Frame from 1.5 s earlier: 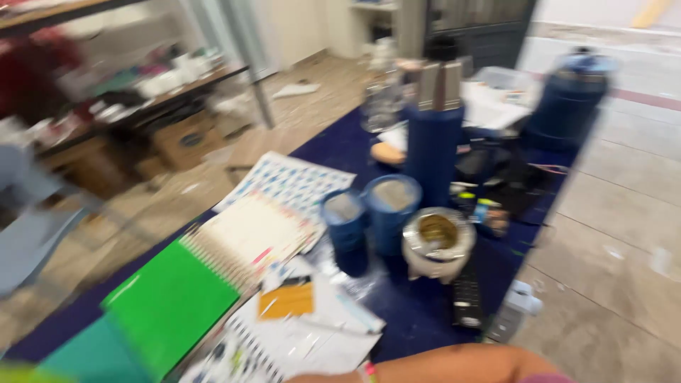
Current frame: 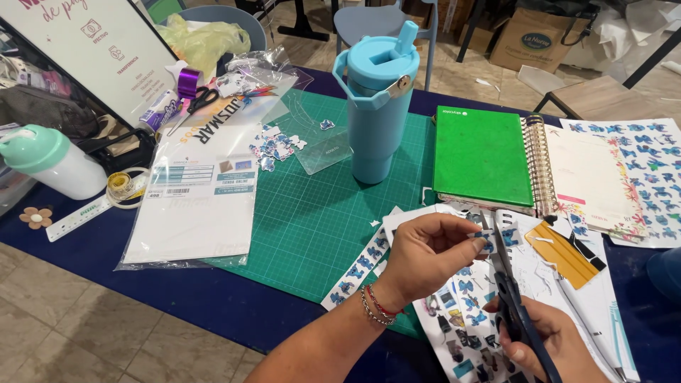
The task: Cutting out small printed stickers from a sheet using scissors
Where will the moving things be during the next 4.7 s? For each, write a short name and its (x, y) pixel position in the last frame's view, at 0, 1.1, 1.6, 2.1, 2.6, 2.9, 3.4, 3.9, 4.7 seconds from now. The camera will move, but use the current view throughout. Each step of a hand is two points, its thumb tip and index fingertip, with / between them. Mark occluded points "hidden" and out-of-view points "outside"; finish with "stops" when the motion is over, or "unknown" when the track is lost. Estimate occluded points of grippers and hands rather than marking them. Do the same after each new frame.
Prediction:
small blue cartoon sticker: (484, 242) (478, 231) (476, 226) (484, 241) (487, 251) (491, 253) (489, 250) (480, 242) (494, 253)
left hand: (482, 245)/(479, 234) (473, 236)/(466, 227) (472, 237)/(469, 210) (481, 243)/(472, 237) (486, 251)/(476, 245) (487, 252)/(478, 246) (484, 250)/(478, 242) (479, 243)/(479, 227) (492, 259)/(477, 255)
right hand: (511, 342)/(486, 310) (509, 355)/(475, 305) (506, 354)/(478, 302) (507, 354)/(476, 301) (506, 350)/(475, 302) (506, 346)/(481, 302) (507, 342)/(484, 311) (511, 345)/(490, 314) (500, 351)/(474, 304)

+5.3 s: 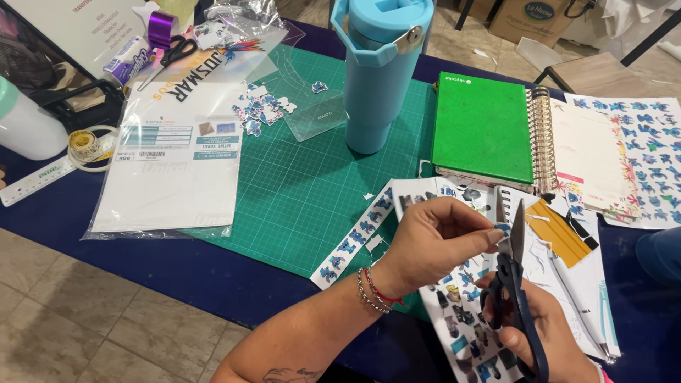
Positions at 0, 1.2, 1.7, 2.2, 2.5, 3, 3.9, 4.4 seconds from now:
small blue cartoon sticker: (501, 231) (498, 226) (489, 218) (485, 219) (490, 215) (502, 229) (507, 232) (503, 226)
left hand: (498, 239)/(488, 231) (494, 234)/(485, 226) (487, 225)/(489, 197) (483, 218)/(482, 197) (483, 217)/(480, 206) (496, 235)/(487, 229) (504, 244)/(491, 240) (495, 229)/(493, 223)
right hand: (506, 328)/(479, 286) (509, 326)/(492, 307) (514, 324)/(488, 286) (508, 337)/(474, 286) (505, 334)/(471, 286) (502, 331)/(471, 287) (509, 328)/(480, 284) (509, 327)/(486, 297)

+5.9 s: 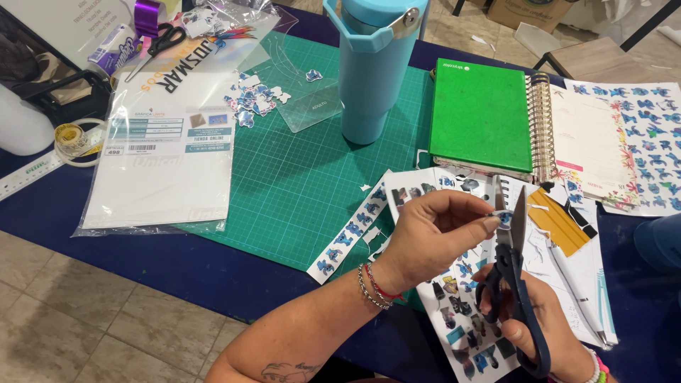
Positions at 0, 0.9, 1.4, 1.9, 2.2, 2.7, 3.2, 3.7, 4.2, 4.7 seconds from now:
small blue cartoon sticker: (502, 219) (507, 225) (509, 228) (513, 237) (513, 234) (500, 220) (500, 224) (499, 225) (499, 226) (499, 220)
left hand: (494, 226)/(490, 214) (497, 228)/(494, 220) (497, 229)/(496, 223) (506, 241)/(499, 243) (504, 239)/(499, 238) (488, 216)/(495, 208) (491, 222)/(496, 211) (490, 223)/(495, 213) (490, 225)/(496, 215) (491, 222)/(489, 210)
right hand: (510, 324)/(484, 289) (508, 324)/(484, 282) (506, 323)/(493, 292) (498, 323)/(481, 277) (497, 319)/(486, 285) (510, 323)/(476, 269) (507, 322)/(475, 272) (505, 320)/(478, 274) (505, 322)/(488, 286) (505, 320)/(498, 296)

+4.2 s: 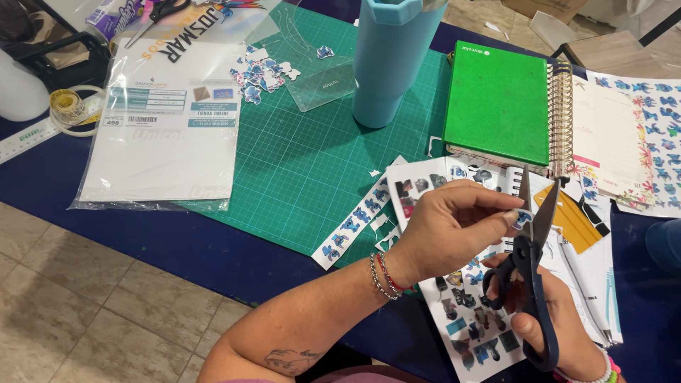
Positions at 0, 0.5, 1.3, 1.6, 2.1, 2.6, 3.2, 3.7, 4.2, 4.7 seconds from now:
large dark blue-handled scissors: (526, 255) (527, 256) (527, 260) (523, 258) (525, 258) (523, 259) (525, 259) (522, 257) (509, 241) (552, 236)
small blue cartoon sticker: (521, 219) (522, 213) (520, 202) (520, 200) (525, 207) (528, 213) (529, 221) (523, 217) (433, 140) hidden
left hand: (511, 218)/(518, 208) (514, 215)/(511, 203) (513, 208)/(514, 190) (510, 202)/(513, 183) (518, 210)/(518, 199) (519, 214)/(523, 204) (520, 221)/(515, 211) (515, 219)/(513, 206) (420, 144)/(425, 129) (270, 57)/(265, 38)
right hand: (518, 317)/(500, 280) (518, 315)/(509, 290) (522, 313)/(501, 284) (517, 312)/(498, 283) (529, 316)/(497, 280) (528, 319)/(493, 273) (526, 316)/(499, 300) (517, 313)/(498, 296) (500, 267)/(476, 259) (529, 281)/(522, 248)

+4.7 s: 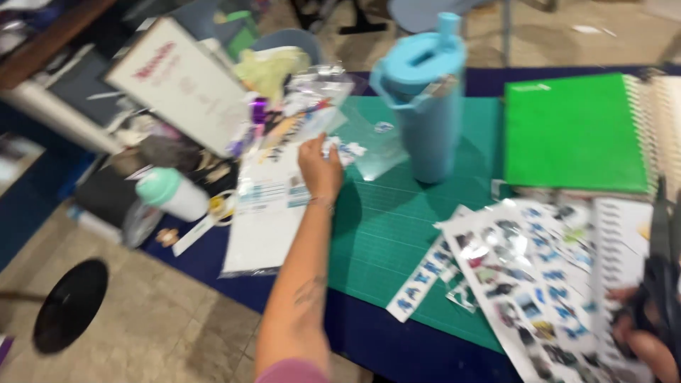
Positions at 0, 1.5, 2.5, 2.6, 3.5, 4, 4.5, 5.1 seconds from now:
large dark blue-handled scissors: (660, 279) outside (613, 317) (612, 316) (608, 315) (607, 313) (610, 313) (617, 312)
small blue cartoon sticker: hidden (577, 264) (568, 252) (569, 254) (576, 267) (577, 267) (579, 268) (576, 262)
left hand: (335, 150)/(329, 138) (581, 261)/(592, 250) (560, 259)/(557, 245) (561, 262)/(558, 249) (571, 275)/(565, 265) (570, 276)/(566, 266) (571, 276)/(566, 268) (568, 268)/(565, 258)
right hand: (638, 336)/(625, 295) (661, 315)/(641, 299) outside/(574, 310) outside/(571, 312) outside/(569, 312) outside/(568, 314) (608, 382)/(570, 316) (617, 378)/(593, 335)

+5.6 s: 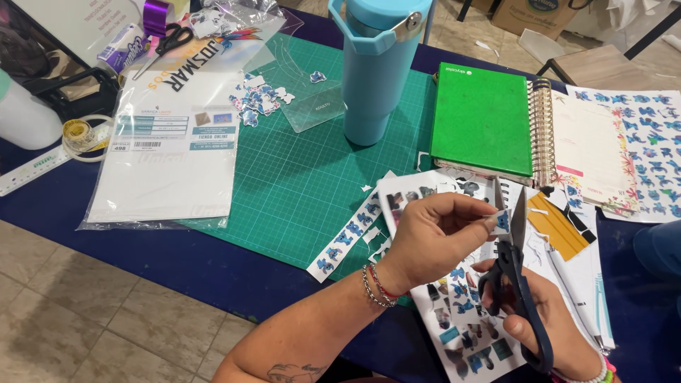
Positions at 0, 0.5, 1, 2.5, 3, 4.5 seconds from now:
small blue cartoon sticker: (500, 221) (503, 225) (505, 224) (498, 220) (491, 210) (492, 215)
left hand: (493, 222)/(494, 214) (497, 227)/(497, 221) (498, 226)/(497, 218) (490, 218)/(496, 209) (488, 218)/(485, 199) (485, 214)/(485, 204)
right hand: (510, 316)/(477, 271) (511, 318)/(481, 274) (509, 315)/(487, 282) (506, 315)/(482, 280) (508, 315)/(496, 295) (500, 323)/(481, 291)

